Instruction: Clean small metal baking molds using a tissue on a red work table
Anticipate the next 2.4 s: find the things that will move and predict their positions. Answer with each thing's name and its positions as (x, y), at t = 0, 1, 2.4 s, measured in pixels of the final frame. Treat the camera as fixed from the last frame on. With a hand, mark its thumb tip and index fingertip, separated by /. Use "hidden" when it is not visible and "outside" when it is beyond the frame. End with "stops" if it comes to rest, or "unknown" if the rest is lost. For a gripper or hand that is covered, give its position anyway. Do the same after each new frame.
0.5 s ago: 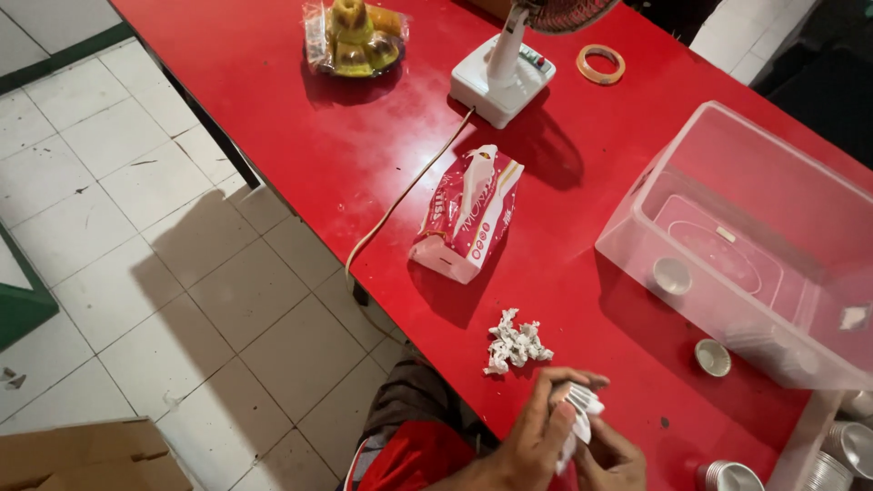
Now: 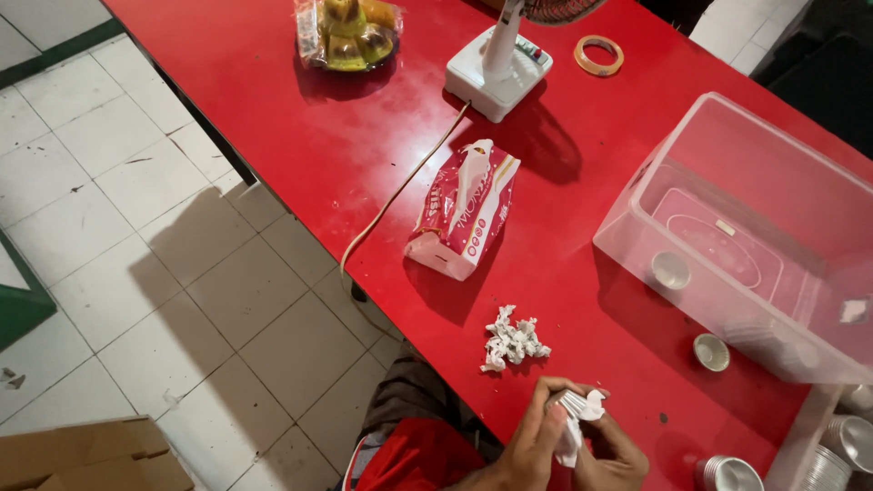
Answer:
small fluted metal baking mold: (569, 404) (545, 356) (575, 413)
white tissue: (577, 426) (608, 427) (582, 445)
left hand: (561, 406)/(579, 391) (527, 348)/(564, 349) (571, 426)/(583, 399)
right hand: (564, 416)/(578, 400) (587, 435)/(597, 433) (563, 439)/(564, 416)

